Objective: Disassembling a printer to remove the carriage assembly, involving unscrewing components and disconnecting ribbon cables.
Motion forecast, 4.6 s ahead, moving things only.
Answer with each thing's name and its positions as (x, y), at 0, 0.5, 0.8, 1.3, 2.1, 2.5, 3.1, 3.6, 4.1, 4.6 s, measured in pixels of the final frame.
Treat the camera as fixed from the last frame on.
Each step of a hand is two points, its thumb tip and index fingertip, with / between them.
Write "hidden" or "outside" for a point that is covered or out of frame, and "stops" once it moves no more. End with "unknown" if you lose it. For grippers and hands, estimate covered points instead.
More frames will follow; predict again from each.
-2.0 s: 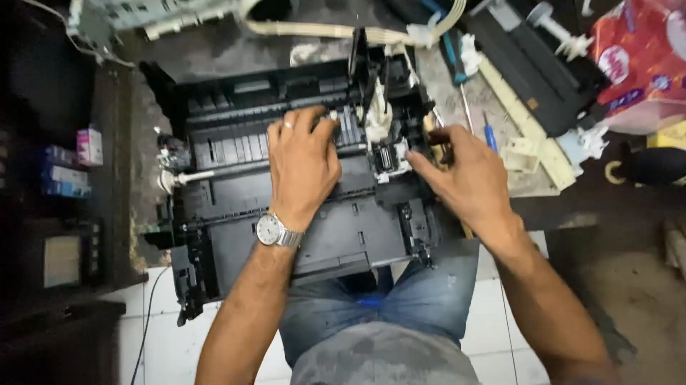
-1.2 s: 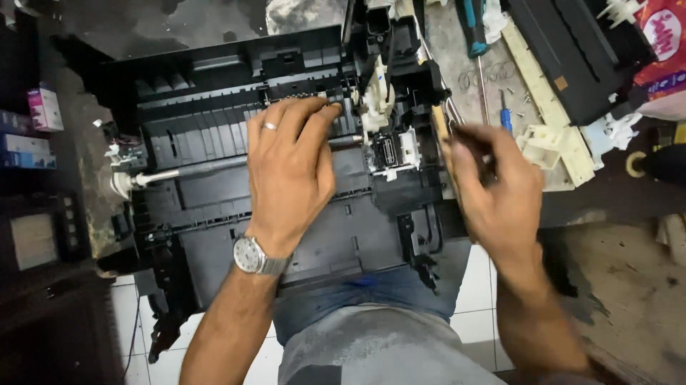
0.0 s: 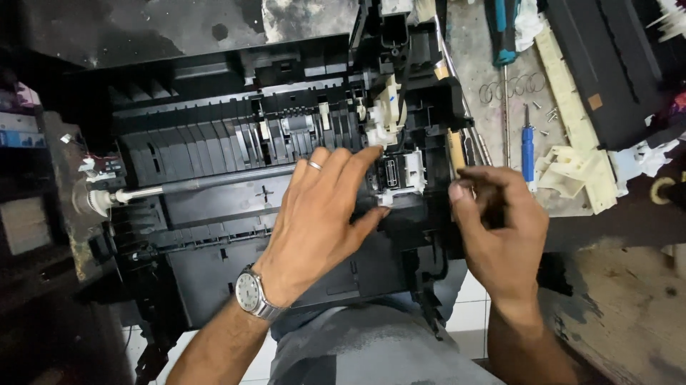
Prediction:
white and black sliding capping unit: (402, 172) (398, 172) (402, 170) (418, 170) (421, 170) (421, 170) (400, 173) stops
left hand: (382, 207)/(377, 148) (380, 210)/(358, 144) (387, 214)/(358, 144) (381, 219)/(362, 147) (384, 216)/(362, 142) (384, 214)/(363, 140) (393, 212)/(365, 144) (389, 210)/(369, 144) (369, 179)/(371, 157) (393, 190)/(354, 211)
right hand: (458, 190)/(466, 172) (422, 180)/(451, 153) (426, 180)/(449, 154) (443, 176)/(451, 162) (443, 177)/(449, 163) (446, 180)/(452, 169) (458, 177)/(452, 164) (558, 179)/(553, 166) (522, 189)/(531, 184) (538, 194)/(550, 187)

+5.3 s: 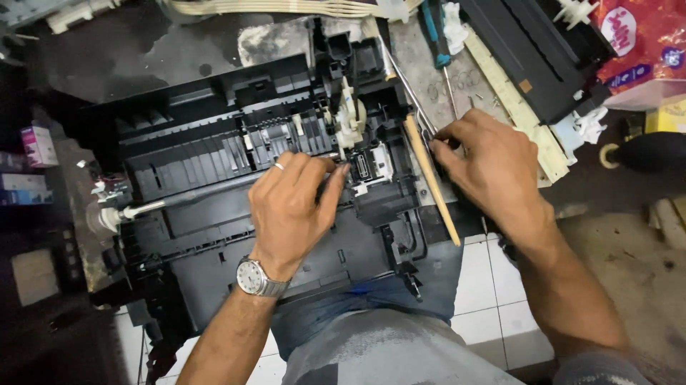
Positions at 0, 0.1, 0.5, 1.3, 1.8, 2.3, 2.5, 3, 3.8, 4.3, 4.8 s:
black tweezers: (428, 139) (428, 139) (419, 135) (384, 149) (367, 138) (366, 142) (367, 144) (366, 144) (375, 149) (381, 151) (389, 141)
left hand: (342, 168)/(332, 176) (341, 167)/(331, 176) (342, 168)/(332, 176) (336, 160)/(322, 175) (334, 162)/(317, 180) (335, 167)/(326, 174) (335, 167)/(326, 173) (336, 167)/(327, 175) (339, 169)/(330, 175) stops
right hand: (434, 146)/(440, 140) (431, 149)/(441, 143) (421, 146)/(435, 144) (424, 165)/(420, 152) (384, 138)/(407, 158) (390, 154)/(403, 159) (394, 164)/(404, 162) (387, 159)/(398, 159) (396, 161)/(389, 143) (396, 161)/(400, 156) (397, 146)/(398, 147)

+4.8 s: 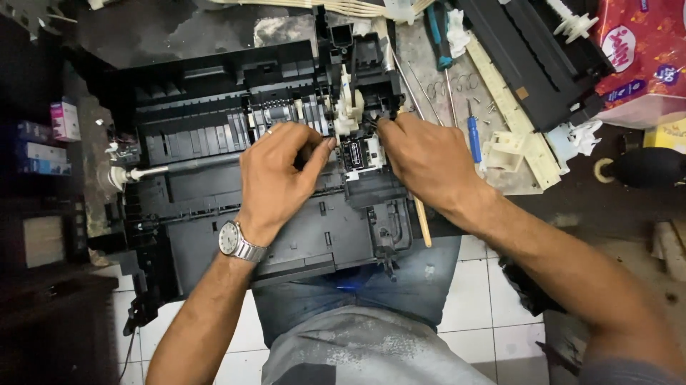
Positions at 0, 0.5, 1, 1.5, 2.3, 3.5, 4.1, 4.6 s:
black tweezers: (376, 123) (379, 124) (381, 125) (468, 158) (480, 146) (414, 114) stops
left hand: (328, 141)/(322, 151) (328, 141)/(320, 151) (337, 153)/(335, 148) (366, 136)/(371, 113) (374, 129)/(367, 141) (246, 253)/(269, 233) stops
right hand: (388, 134)/(390, 136) (393, 142)/(381, 126) (397, 137)/(399, 136) (491, 171)/(487, 166) (475, 150)/(484, 139) (400, 148)/(417, 156) (384, 164)/(391, 158) (397, 143)/(407, 154)

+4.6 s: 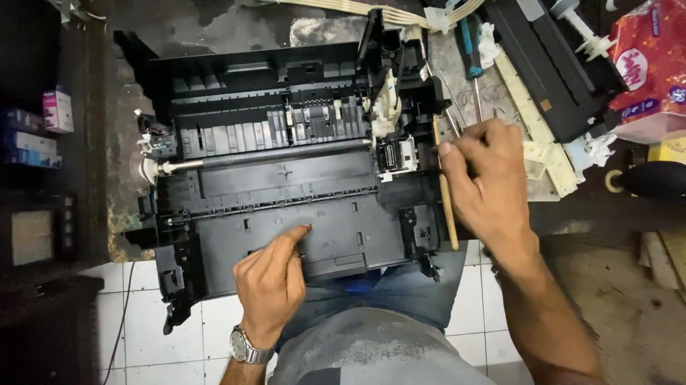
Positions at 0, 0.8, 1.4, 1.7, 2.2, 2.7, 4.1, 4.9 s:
black printer chassis: (290, 178) (291, 176) (290, 175) (290, 175) (293, 178) (286, 192) (286, 184) (286, 182)
left hand: (283, 248)/(307, 233) (283, 244)/(306, 231) (290, 241)/(307, 230) (272, 250)/(288, 232) (281, 249)/(295, 233) (281, 266)/(293, 251) (274, 260)/(295, 249) (276, 261)/(296, 250)
right hand: (445, 146)/(447, 158) (448, 148)/(447, 135) (432, 159)/(447, 140) (433, 159)/(436, 149) (447, 175)/(451, 157) (445, 196)/(451, 177) (409, 147)/(402, 122) (418, 149)/(403, 122)

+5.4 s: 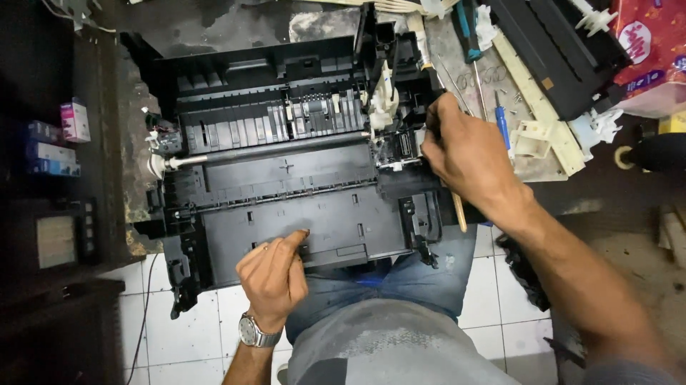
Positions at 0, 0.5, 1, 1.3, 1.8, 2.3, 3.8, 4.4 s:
white and black sliding capping unit: (408, 144) (403, 146) (399, 145) (399, 146) (395, 146) (410, 144) (400, 147) (400, 147)
left hand: (285, 245)/(305, 235) (285, 244)/(305, 234) (285, 243)/(307, 234) (285, 246)/(306, 233) (285, 243)/(305, 232) (285, 243)/(306, 232) outside (278, 349)/(281, 355)
right hand: (427, 135)/(434, 126) (436, 129)/(435, 126) (402, 165)/(438, 125) (398, 157)/(434, 124) (393, 164)/(432, 123) (430, 138)/(440, 118) (412, 261)/(446, 257) (414, 261)/(449, 261)

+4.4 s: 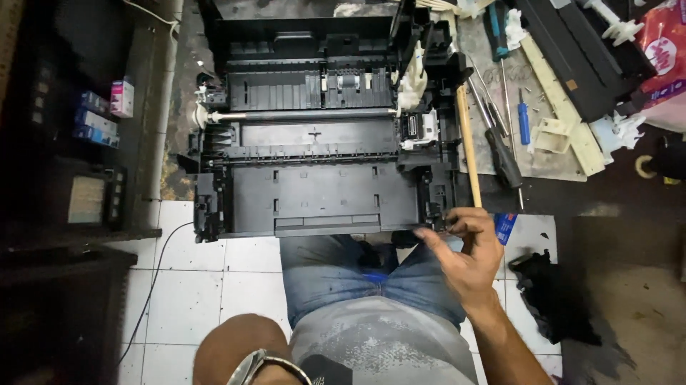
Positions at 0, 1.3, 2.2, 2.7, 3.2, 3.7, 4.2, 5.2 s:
black tweezers: (486, 109) (494, 102) (510, 28) (456, 29) (451, 31) (449, 29) (446, 23) hidden
left hand: (275, 332)/(278, 340) (422, 72)/(428, 48) (429, 84)/(432, 52) (431, 88)/(432, 56) (433, 98)/(434, 60) (436, 99)/(431, 59) stops
right hand: (423, 231)/(458, 232) (484, 111)/(499, 115) (497, 43)/(499, 30) (467, 47)/(463, 25) (466, 48)/(456, 28) (468, 49)/(454, 24) (463, 42)/(452, 22) (467, 41)/(459, 26)

